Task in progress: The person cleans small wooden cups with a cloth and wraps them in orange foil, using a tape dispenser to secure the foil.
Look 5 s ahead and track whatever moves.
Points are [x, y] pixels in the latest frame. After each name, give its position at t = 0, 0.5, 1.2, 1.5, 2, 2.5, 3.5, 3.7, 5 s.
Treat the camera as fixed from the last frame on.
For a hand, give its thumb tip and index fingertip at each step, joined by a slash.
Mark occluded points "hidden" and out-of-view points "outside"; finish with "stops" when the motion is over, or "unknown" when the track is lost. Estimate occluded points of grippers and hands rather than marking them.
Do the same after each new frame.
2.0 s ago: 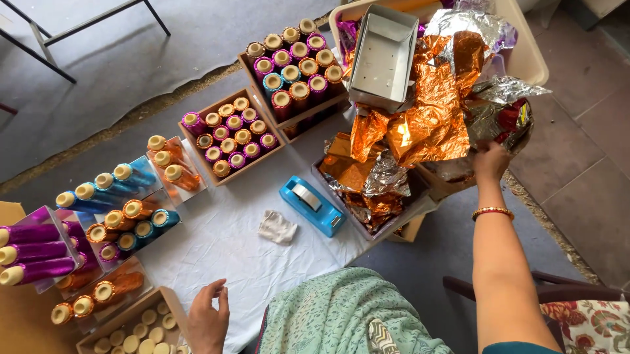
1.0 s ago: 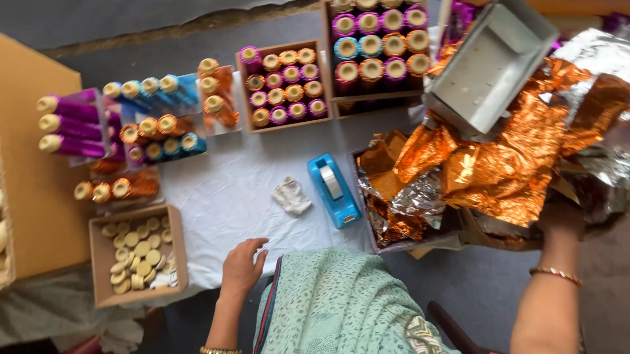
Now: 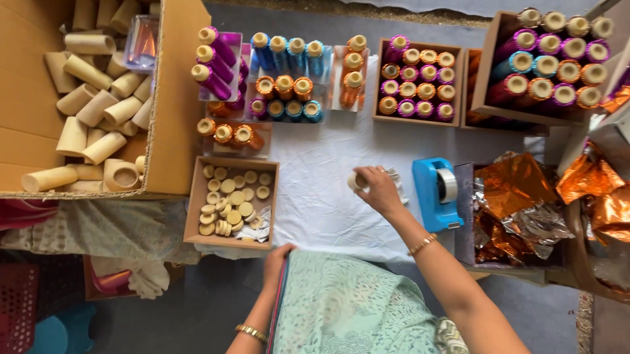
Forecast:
small wooden cup: [357, 181] [348, 179] [348, 179] [349, 180] [351, 178] [354, 176] [367, 192] [367, 190] [369, 177]
small white cloth: [396, 187] [371, 197] [338, 210] [321, 208] [338, 183] [339, 192] [358, 187] [363, 183] [343, 198]
left hand: [293, 255]/[296, 251] [283, 269]/[289, 249] [313, 186]/[335, 183] [308, 201]/[308, 177] [358, 199]/[374, 176] [351, 187]/[347, 162] [363, 199]/[367, 172] [363, 202]/[369, 172] [346, 191]/[348, 190]
right hand: [355, 193]/[353, 172] [377, 201]/[380, 179] [358, 189]/[358, 173] [350, 187]/[350, 182] [362, 185]/[354, 184] [363, 180]/[361, 178] [370, 192]/[369, 191] [369, 188]/[367, 187] [376, 184]/[370, 179]

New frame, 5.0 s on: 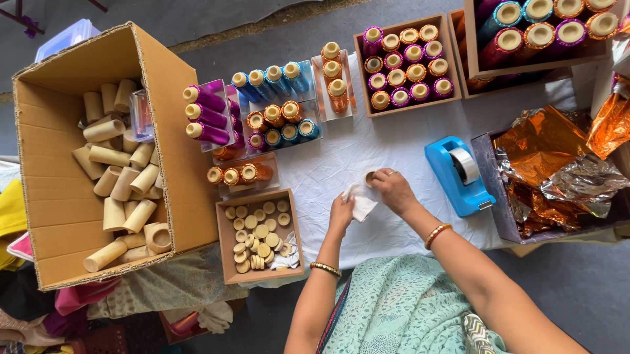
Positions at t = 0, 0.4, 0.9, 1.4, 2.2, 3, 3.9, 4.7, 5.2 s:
small wooden cup: [371, 179] [373, 181] [366, 184] [359, 187] [362, 190] [376, 179] hidden [352, 189] [378, 180]
small white cloth: [360, 201] [346, 194] [364, 191] [342, 190] [350, 192] [356, 197] [370, 179] [347, 197] [346, 179]
left hand: [356, 197]/[359, 194] [338, 192]/[337, 191] [363, 193]/[358, 190] [345, 185]/[341, 178] [359, 186]/[354, 178] [346, 192]/[349, 187] [368, 192]/[366, 168] [366, 208]/[363, 182] [350, 179]/[343, 172]
right hand: [379, 185]/[372, 182] [369, 196]/[369, 168] [361, 198]/[360, 175] [352, 186]/[357, 178] [364, 175]/[362, 182] [376, 167]/[371, 170] [371, 184]/[366, 182] [357, 201]/[354, 190] [377, 188]/[374, 169]

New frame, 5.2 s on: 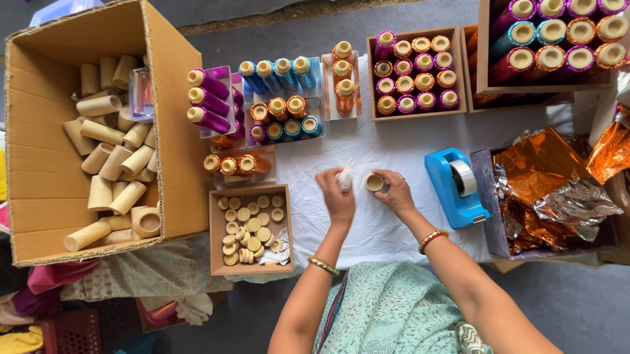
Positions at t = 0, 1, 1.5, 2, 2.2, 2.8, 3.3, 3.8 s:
small wooden cup: [375, 183] [368, 192] [369, 183] [368, 185] [376, 183] [367, 186] [372, 187] [353, 191]
small white cloth: [345, 179] [357, 183] [359, 183] [354, 179] [380, 197] [358, 194] [357, 179] hidden
left hand: [349, 180]/[342, 172] [360, 179]/[353, 171] [357, 169]/[359, 163] [356, 171]/[361, 167] [369, 177]/[370, 175] [363, 186]/[354, 176] [355, 195]/[350, 174] [365, 204]/[364, 188]
right hand: [374, 191]/[372, 172] [367, 197]/[365, 174] [362, 184]/[361, 171] [370, 173]/[369, 175] [376, 169]/[370, 178] [375, 168]/[368, 180] [368, 182]/[368, 180] [359, 202]/[359, 194]

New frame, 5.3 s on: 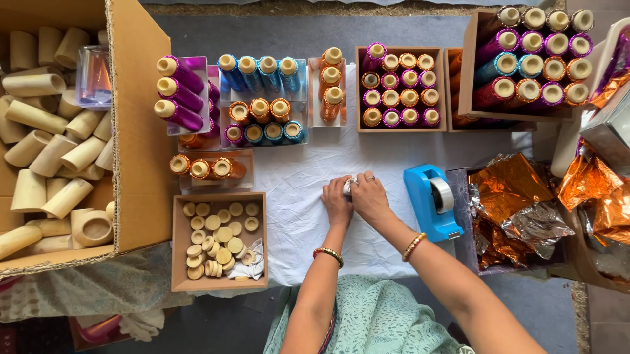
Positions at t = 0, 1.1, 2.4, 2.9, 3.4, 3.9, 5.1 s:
small white cloth: [349, 186] [349, 188] [336, 181] [334, 186] [323, 194] [329, 197] [331, 188]
left hand: [352, 195]/[351, 178] [352, 196]/[351, 179] [337, 199]/[329, 192] [341, 201]/[337, 195] [332, 205]/[328, 200] stops
right hand: [354, 195]/[354, 186] [352, 192]/[355, 184] [341, 181]/[339, 176] [341, 193]/[336, 181] [334, 200]/[325, 190] [339, 204]/[329, 191] [335, 189]/[333, 180]

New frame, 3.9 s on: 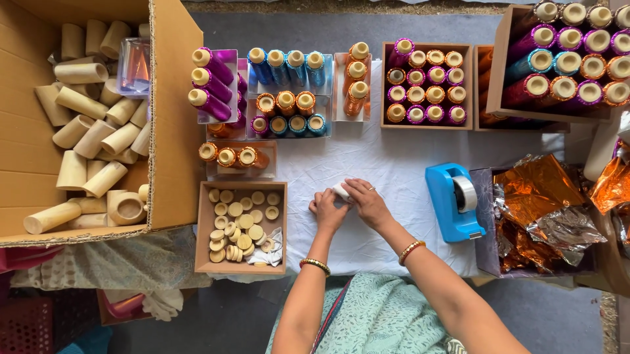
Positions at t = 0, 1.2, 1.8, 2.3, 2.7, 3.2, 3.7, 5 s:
small white cloth: [343, 191] [345, 182] [340, 184] [340, 192] [343, 178] [341, 186] [356, 190] [353, 194]
left hand: [351, 204]/[343, 197] [349, 200]/[343, 195] [340, 198]/[338, 191] [345, 207]/[342, 202] [347, 191]/[342, 185] [348, 199]/[344, 196] [355, 200]/[350, 198] [353, 204]/[347, 199]
right hand: [352, 198]/[343, 184] [350, 183]/[347, 175] [347, 189]/[342, 176] [348, 195]/[341, 185] [355, 187]/[349, 174] [353, 195]/[344, 182] [359, 187]/[357, 179] [357, 188]/[352, 180]

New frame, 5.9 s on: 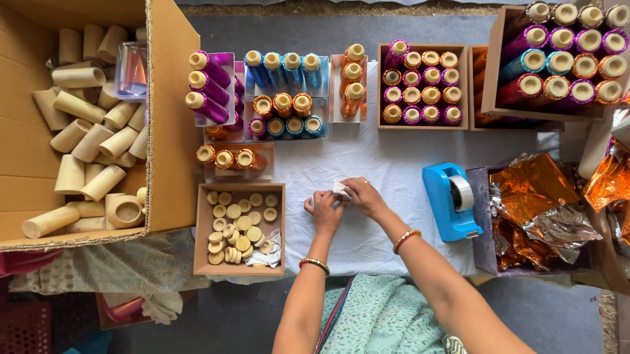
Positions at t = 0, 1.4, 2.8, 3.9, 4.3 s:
left hand: [348, 202]/[342, 198] [346, 190]/[346, 196] [349, 202]/[337, 186] [349, 199]/[341, 182] [343, 202]/[342, 182]
right hand: [346, 189]/[341, 183] [356, 191]/[357, 176] [350, 193]/[342, 189] [349, 180]/[350, 178] [353, 180]/[350, 182]

